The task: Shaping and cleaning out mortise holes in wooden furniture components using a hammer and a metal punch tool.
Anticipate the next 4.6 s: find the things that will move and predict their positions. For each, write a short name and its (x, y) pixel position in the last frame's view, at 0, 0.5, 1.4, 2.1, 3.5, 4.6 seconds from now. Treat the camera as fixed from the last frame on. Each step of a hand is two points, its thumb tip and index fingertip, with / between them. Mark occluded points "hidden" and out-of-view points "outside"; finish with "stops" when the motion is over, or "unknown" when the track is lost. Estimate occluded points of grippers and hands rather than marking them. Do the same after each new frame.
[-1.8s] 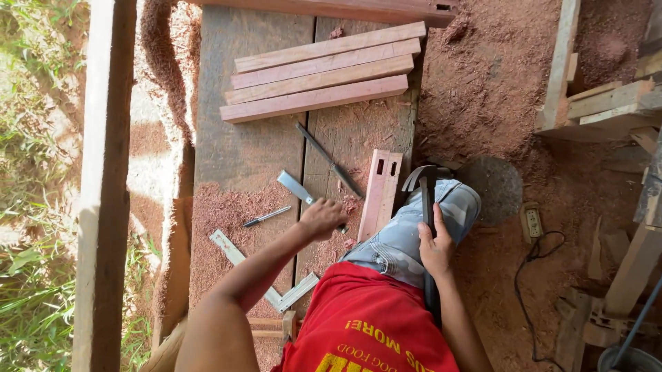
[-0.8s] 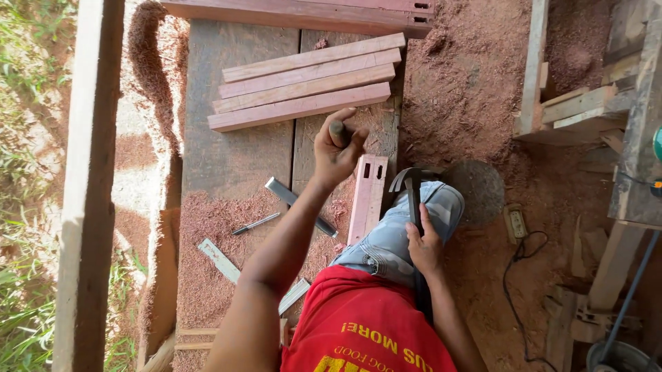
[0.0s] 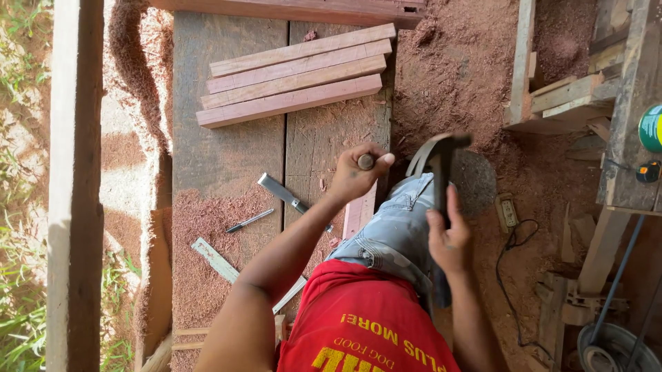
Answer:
black claw hammer: (441, 205) (397, 214) (434, 221) (440, 233) (467, 223) (429, 238)
narrow chisel punch with round handle: (365, 162) (366, 176) (378, 178) (361, 144) (370, 158) (375, 86)
left hand: (393, 161)/(384, 163) (390, 186)/(377, 182) (399, 172)/(397, 169) (381, 142)/(367, 144) (389, 156)/(374, 159) (382, 57)/(381, 64)
right hand: (432, 213)/(449, 187) (400, 237)/(404, 206) (427, 238)/(443, 212) (431, 250)/(447, 227) (422, 224)/(438, 202) (421, 253)/(435, 232)

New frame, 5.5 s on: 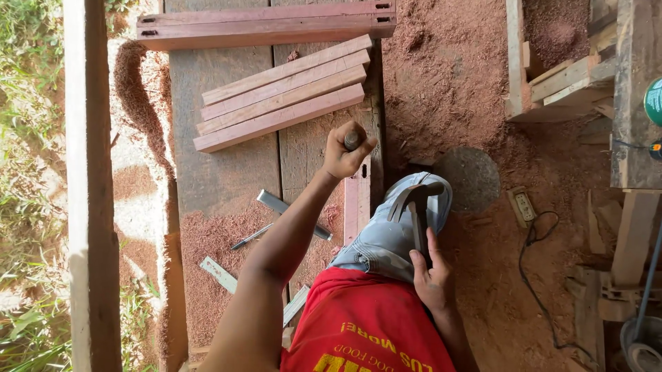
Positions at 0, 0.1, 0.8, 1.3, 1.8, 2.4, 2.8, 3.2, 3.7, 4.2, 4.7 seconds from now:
black claw hammer: (420, 232) (426, 232) (399, 203) (390, 212) (414, 218) (406, 211) (406, 213) (408, 216) (410, 218) (455, 201) (397, 218)
narrow chisel punch with round handle: (352, 143) (353, 141) (365, 157) (360, 163) (356, 133) (316, 62) (339, 149) (334, 155) (339, 160) (370, 178) (363, 177)
left hand: (375, 140)/(358, 145) (376, 139)/(361, 143) (388, 173)/(378, 164) (376, 181)/(359, 163) (379, 100)/(369, 118) (320, 56)/(336, 63) (363, 144)/(346, 151) (354, 146)/(347, 154) (360, 158)/(346, 163) (389, 183)/(373, 182) (383, 193)/(381, 180)
right hand: (414, 252)/(428, 229) (418, 253)/(432, 230) (399, 224)/(415, 199) (391, 228)/(399, 200) (410, 230)/(422, 208) (400, 223)/(410, 202) (400, 221)/(412, 199) (402, 223)/(414, 201) (404, 223)/(416, 201) (447, 226)/(471, 193) (397, 248)/(403, 220)

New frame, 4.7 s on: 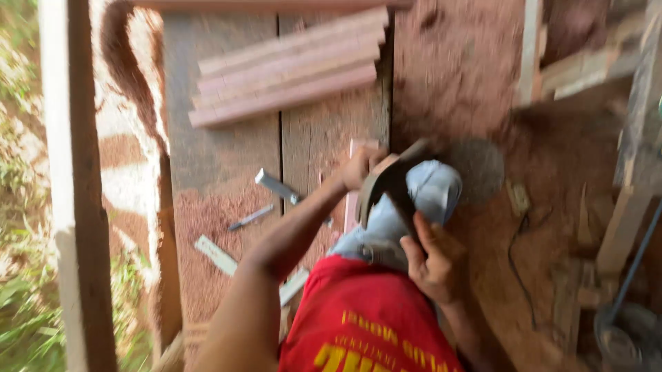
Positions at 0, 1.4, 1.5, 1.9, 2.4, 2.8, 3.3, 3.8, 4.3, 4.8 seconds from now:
black claw hammer: (408, 214) (432, 227) (433, 224) (442, 217) (465, 227) (401, 216) (450, 244) (407, 220) (406, 206) (409, 207)
narrow chisel punch with round handle: (370, 165) (327, 140) (330, 145) (353, 163) (364, 174) (362, 171) (368, 157) (296, 132) (291, 164) (289, 168)
left hand: (390, 184)/(389, 169) (351, 128)/(343, 134) (353, 134)/(343, 143) (375, 164)/(359, 168) (384, 173)/(371, 176) (383, 182)/(373, 172) (384, 144)/(372, 156) (318, 108)/(304, 107) (318, 194)/(328, 188) (309, 195)/(316, 188)
right hand: (405, 244)/(414, 217) (425, 245)/(442, 221) (425, 245)/(441, 221) (434, 240)/(451, 212) (443, 246)/(473, 217) (404, 234)/(410, 205) (440, 264)/(457, 240) (403, 225)/(412, 207) (399, 213)/(409, 192) (403, 215)/(414, 194)

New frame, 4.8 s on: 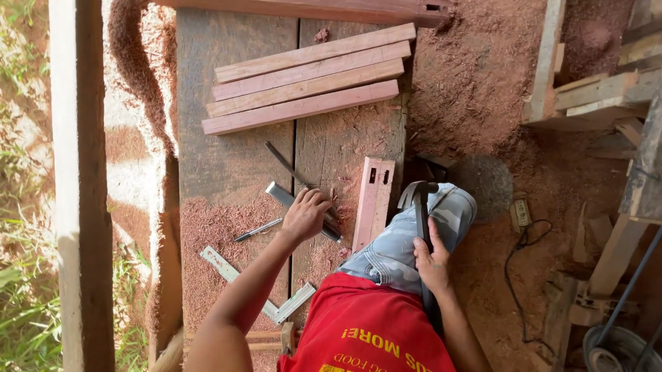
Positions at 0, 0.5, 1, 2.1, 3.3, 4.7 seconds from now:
narrow chisel punch with round handle: (301, 181) (298, 174) (302, 169) (406, 177) (415, 183) (407, 180)
left hand: (320, 210)/(328, 203) (311, 218)/(323, 209) (312, 182)/(324, 179) (432, 181)/(415, 181) (440, 190)/(420, 188) (432, 186)/(414, 185)

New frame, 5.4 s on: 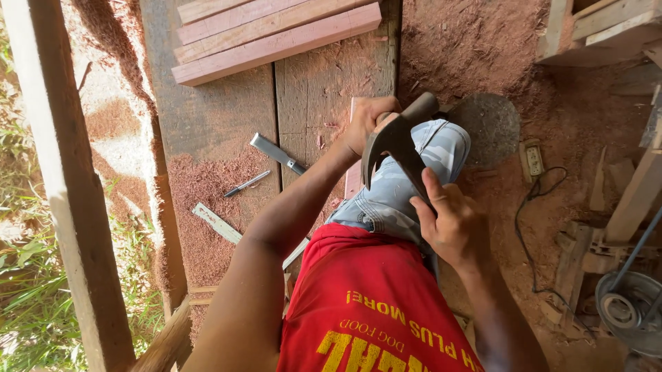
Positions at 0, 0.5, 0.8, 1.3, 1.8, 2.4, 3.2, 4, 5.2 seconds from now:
black claw hammer: (416, 174) (639, 300) (428, 188) (418, 192) (430, 181) (423, 181) (424, 181) (428, 182) (439, 173)
narrow chisel punch with round handle: (381, 120) (397, 136) (382, 135) (392, 144) (404, 156) (344, 118) (358, 118) (342, 131) hidden
left hand: (406, 133)/(389, 123) (420, 143)/(396, 140) (410, 147)/(391, 138) (405, 149)/(390, 137) (427, 163)/(405, 155) (369, 115)/(355, 119) (384, 118)/(368, 120) (366, 130)/(352, 134) (402, 149)/(404, 137)
right hand: (418, 202)/(430, 171) outside/(622, 279) (430, 217)/(447, 183) (416, 208)/(431, 174) (420, 190)/(434, 169) (416, 191)/(431, 169) (418, 191)/(432, 170) (420, 191)/(435, 170) (442, 204)/(455, 169)

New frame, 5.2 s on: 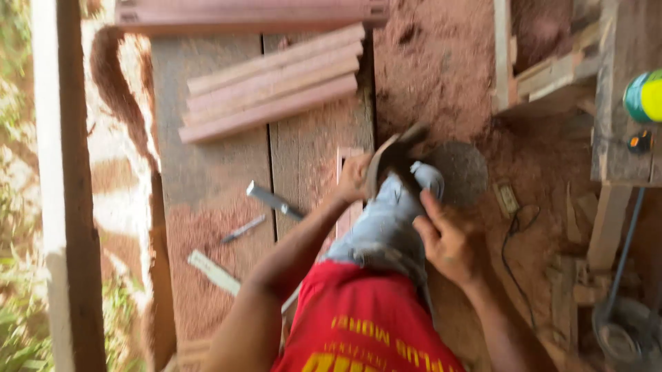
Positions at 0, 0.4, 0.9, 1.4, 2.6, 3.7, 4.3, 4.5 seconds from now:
black claw hammer: (414, 192) (399, 202) (401, 202) (405, 199) (407, 196) (403, 195) stops
narrow chisel punch with round handle: hidden hidden (366, 118) (304, 129) (367, 177) (353, 178) (362, 175) (358, 173)
left hand: (382, 176)/(382, 165) (379, 179)/(374, 169) (389, 94)/(374, 105) (310, 132)/(294, 103) (397, 203)/(379, 193) (375, 209)/(359, 194) (388, 203)/(375, 190) (382, 200)/(370, 188)
right hand: (421, 219)/(427, 187) (403, 225)/(405, 192) (398, 202)/(408, 181) (399, 199)/(406, 179) (405, 199)/(412, 183) (399, 197)/(409, 182) stops

